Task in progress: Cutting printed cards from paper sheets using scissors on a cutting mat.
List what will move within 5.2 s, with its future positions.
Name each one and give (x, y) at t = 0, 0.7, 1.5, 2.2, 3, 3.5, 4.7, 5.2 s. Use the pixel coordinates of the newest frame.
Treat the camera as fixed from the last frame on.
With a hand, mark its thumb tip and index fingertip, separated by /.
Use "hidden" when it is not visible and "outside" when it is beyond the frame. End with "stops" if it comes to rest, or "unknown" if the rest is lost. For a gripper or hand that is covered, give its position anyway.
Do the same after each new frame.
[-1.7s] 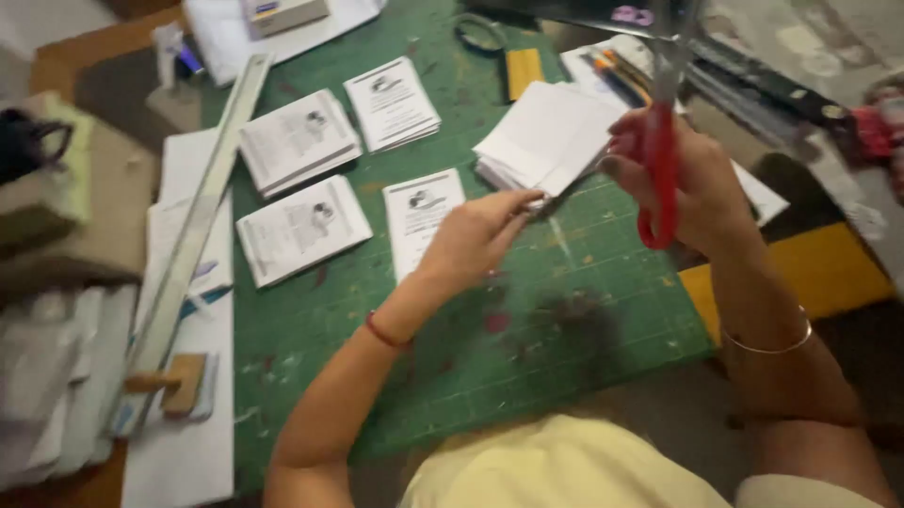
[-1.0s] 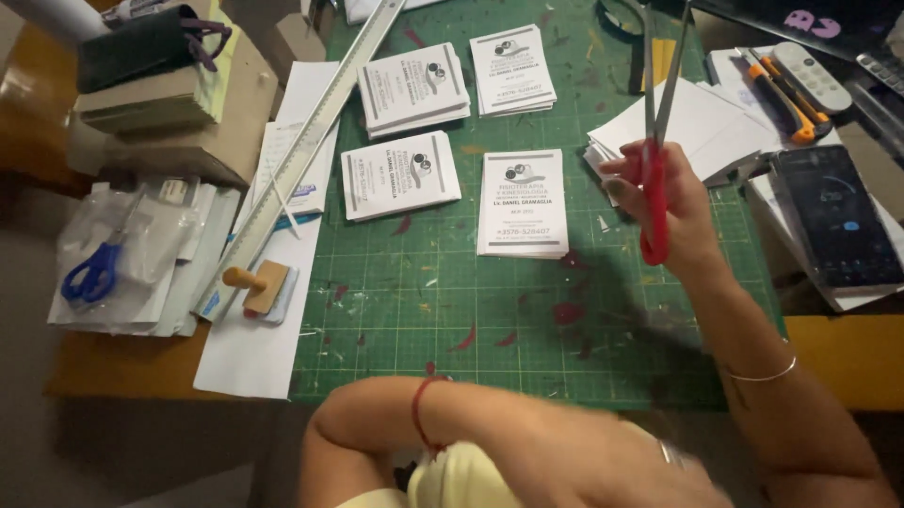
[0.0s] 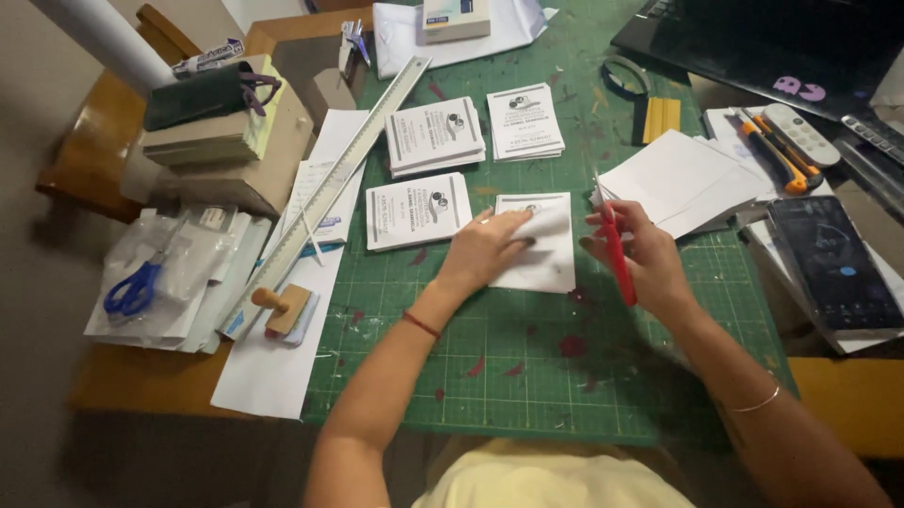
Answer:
red-handled scissors: (612, 233) (592, 250) (707, 197) (629, 255) (585, 260) stops
printed card sheet: (537, 230) (546, 226) (568, 248) (489, 177) (537, 220) (532, 222) (533, 215) (537, 228)
left hand: (526, 245)/(533, 213) (487, 222)/(496, 164) (519, 251)/(536, 211) (451, 193)/(455, 152) (480, 229)/(503, 187) (479, 230)/(502, 189) (480, 234)/(497, 177) (493, 241)/(513, 185)
right hand: (585, 249)/(595, 208) (587, 261)/(586, 233) (697, 185)/(681, 192) (622, 281)/(612, 262) (587, 290)/(579, 278) (590, 290)/(582, 286) (594, 285)/(596, 292) (593, 286)/(592, 292)

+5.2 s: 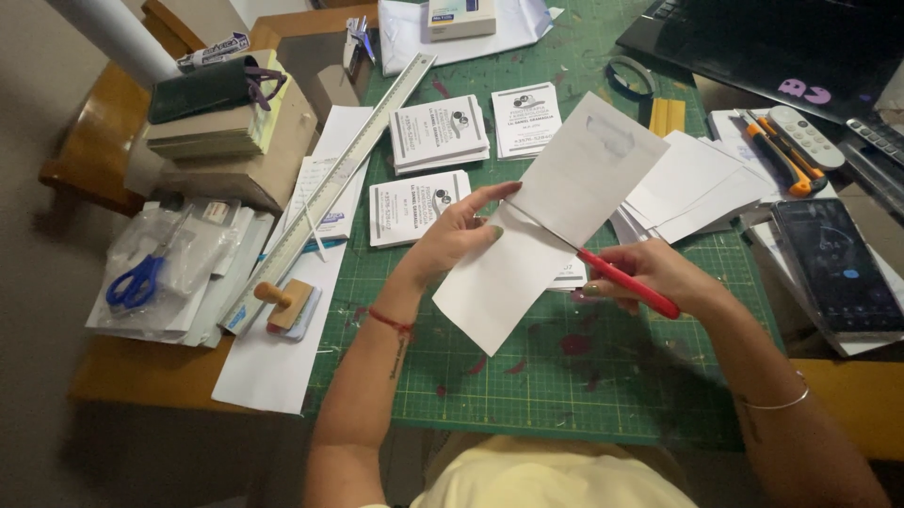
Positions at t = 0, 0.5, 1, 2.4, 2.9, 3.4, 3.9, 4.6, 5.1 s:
red-handled scissors: (588, 255) (586, 254) (664, 207) (737, 165) (623, 208) (726, 141) (741, 162) (698, 184) (707, 166)
printed card sheet: (541, 226) (523, 240) (499, 255) (553, 266) (572, 262) (672, 190) (690, 186) (680, 189) (673, 185)
left hand: (497, 238)/(518, 182) (495, 236)/(517, 178) (484, 222)/(495, 162) (525, 229)/(540, 204) (535, 230)/(546, 205) (613, 233)/(598, 181) (663, 161)/(648, 151) (628, 170)/(639, 153) (583, 250)/(590, 186)
right hand: (595, 284)/(595, 291) (598, 285)/(600, 288) (633, 222)/(624, 223) (732, 206)/(764, 182) (595, 246)/(604, 211) (717, 160)/(736, 153) (729, 200)/(747, 186) (684, 225)/(672, 217) (688, 209)/(685, 191)

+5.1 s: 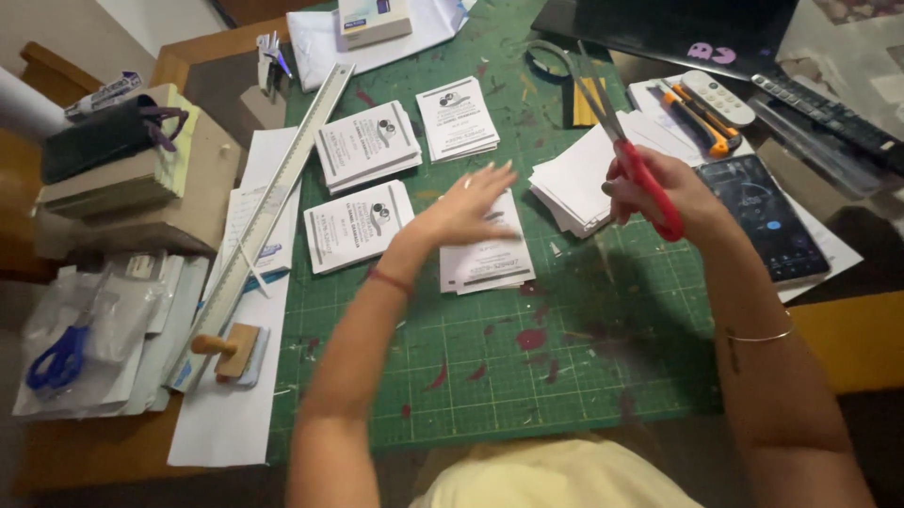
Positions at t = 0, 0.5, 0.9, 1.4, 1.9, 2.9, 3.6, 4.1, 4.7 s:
red-handled scissors: (621, 144) (580, 170) (565, 179) (534, 215) (542, 238) (606, 162) (550, 240) (519, 246) (519, 247)
printed card sheet: (484, 246) (487, 236) (496, 234) (471, 187) (453, 236) (468, 221) (411, 205) (450, 216) (445, 237)
left hand: (522, 243)/(520, 178) (489, 281)/(495, 221) (464, 217)/(467, 190) (400, 216)/(403, 167) (442, 229)/(443, 220) (406, 247)/(423, 200) (365, 225)/(367, 171) (401, 241)/(405, 183) (407, 247)/(410, 186)
right hand: (611, 189)/(606, 171) (571, 209)/(566, 190) (548, 218)/(553, 182) (542, 242)/(537, 200) (550, 243)/(535, 219) (580, 194)/(599, 156) (566, 279)/(543, 259) (523, 276)/(521, 267) (522, 277)/(522, 271)

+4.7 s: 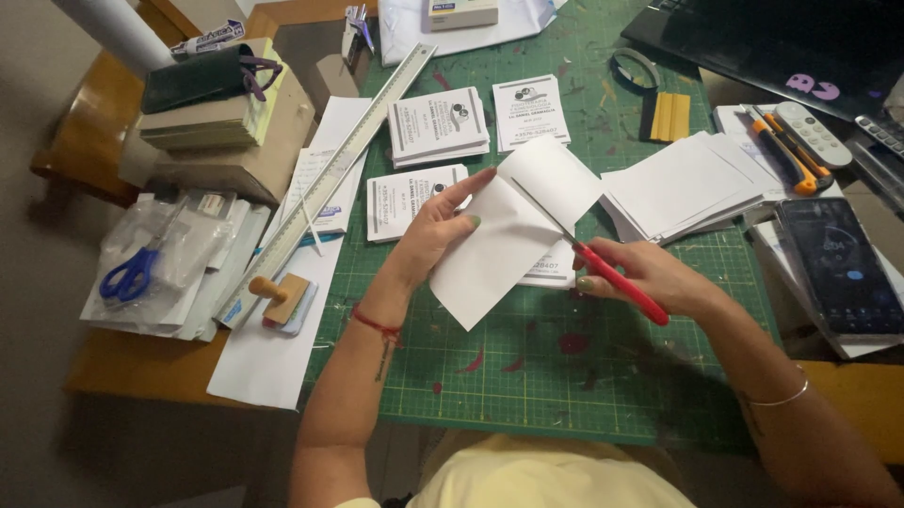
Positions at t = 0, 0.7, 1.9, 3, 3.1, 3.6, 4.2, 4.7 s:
red-handled scissors: (582, 250) (582, 247) (582, 243) (579, 252) (578, 252) (573, 250) (569, 256) (632, 214)
printed card sheet: (514, 226) (505, 236) (506, 227) (501, 263) (501, 265) (501, 266) (464, 287) (531, 213)
left hand: (474, 228)/(489, 170) (473, 228)/(491, 170) (468, 227)/(487, 169) (492, 218)/(502, 234) (494, 217)/(503, 236) (495, 220)/(501, 239) (470, 231)/(480, 252) (524, 162)/(520, 166)
right hand: (581, 279)/(579, 274) (584, 278)/(586, 281) (589, 277)/(590, 281) (584, 281)/(584, 284) (582, 283)/(581, 286) (578, 282)/(578, 286) (578, 284)/(579, 289) (633, 244)/(631, 247)

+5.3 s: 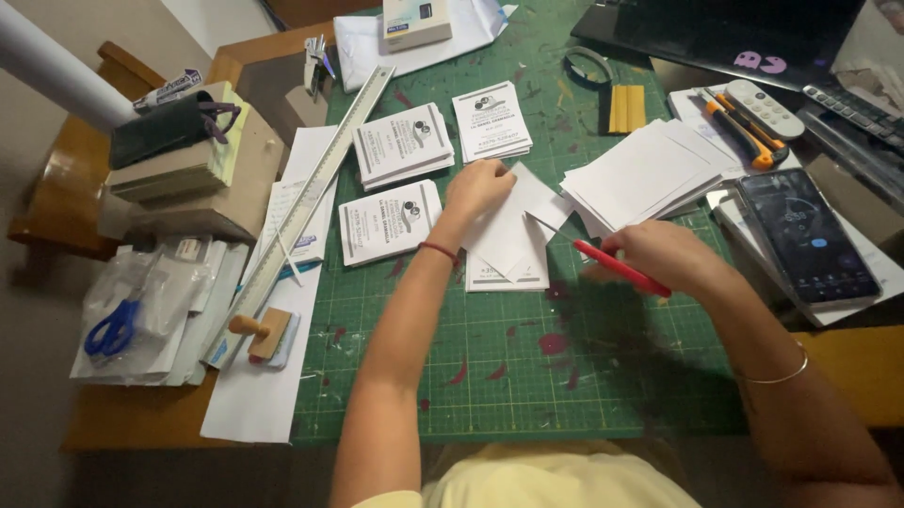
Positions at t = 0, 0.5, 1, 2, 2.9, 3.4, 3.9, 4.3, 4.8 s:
red-handled scissors: (586, 248) (666, 181) (729, 131) (718, 126) (611, 174) (582, 210) (553, 243) (544, 260) (549, 263)
printed card sheet: (508, 223) (513, 144) (646, 169) (613, 178) stops
cut-off card half: (542, 202) (526, 143) (652, 168) hidden hidden hidden hidden hidden hidden
printed card sheet: (508, 270) (508, 270) (508, 270) (508, 270) (506, 233) (524, 216) (525, 226) (525, 261) (530, 267)
left hand: (515, 176)/(509, 180) (479, 114)/(491, 99) (630, 124)/(636, 109) outside/(716, 487) (505, 244)/(506, 213) (488, 215)/(481, 192) (481, 220)/(494, 193) (494, 230)/(496, 220) (495, 246)/(516, 223)
right hand: (596, 272)/(607, 271) (667, 220)/(658, 223) (704, 173)/(697, 183) (687, 161)/(680, 165) (592, 212)/(597, 202) (559, 238)/(563, 203) (554, 275)/(543, 244) (550, 292)/(535, 267) (555, 293)/(537, 276)

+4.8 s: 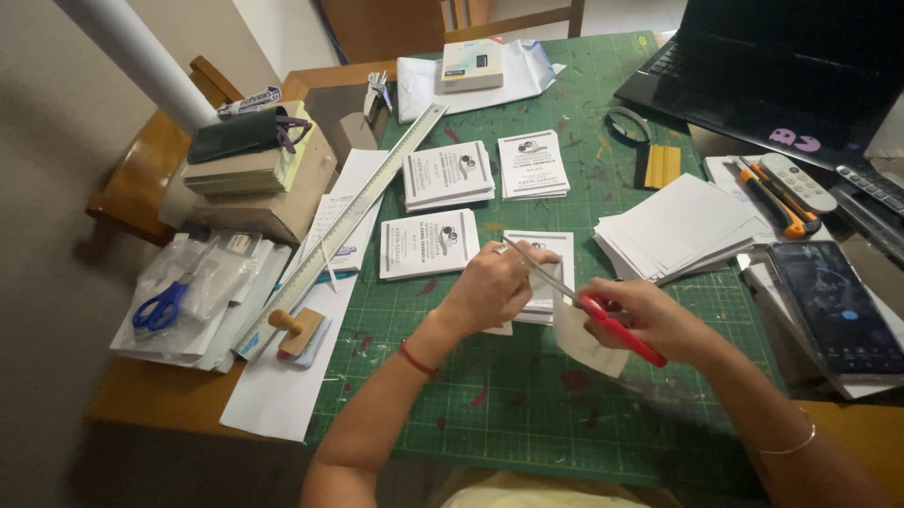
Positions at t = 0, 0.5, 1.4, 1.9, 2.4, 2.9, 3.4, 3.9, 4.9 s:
red-handled scissors: (583, 302) (602, 291) (687, 222) (625, 249) (626, 256) (651, 239) (667, 229) (698, 219) (589, 278)
printed card sheet: (565, 303) (571, 310) (549, 281) (487, 257) (539, 257) (553, 262) (558, 274) (576, 265) (506, 217)
left hand: (532, 279)/(555, 260) (539, 278)/(551, 261) (500, 264)/(527, 262) (470, 236)/(490, 204) (498, 262)/(520, 235) (506, 266)/(531, 237) (511, 274)/(539, 245) (535, 283)/(550, 236) (467, 244)/(482, 201)
right hand: (587, 331)/(571, 313) (603, 323)/(586, 304) (659, 254)/(663, 228) (625, 281)/(617, 257) (607, 289)/(597, 261) (623, 273)/(621, 253) (627, 260)/(628, 240) (647, 250)/(647, 230) (600, 311)/(588, 289)

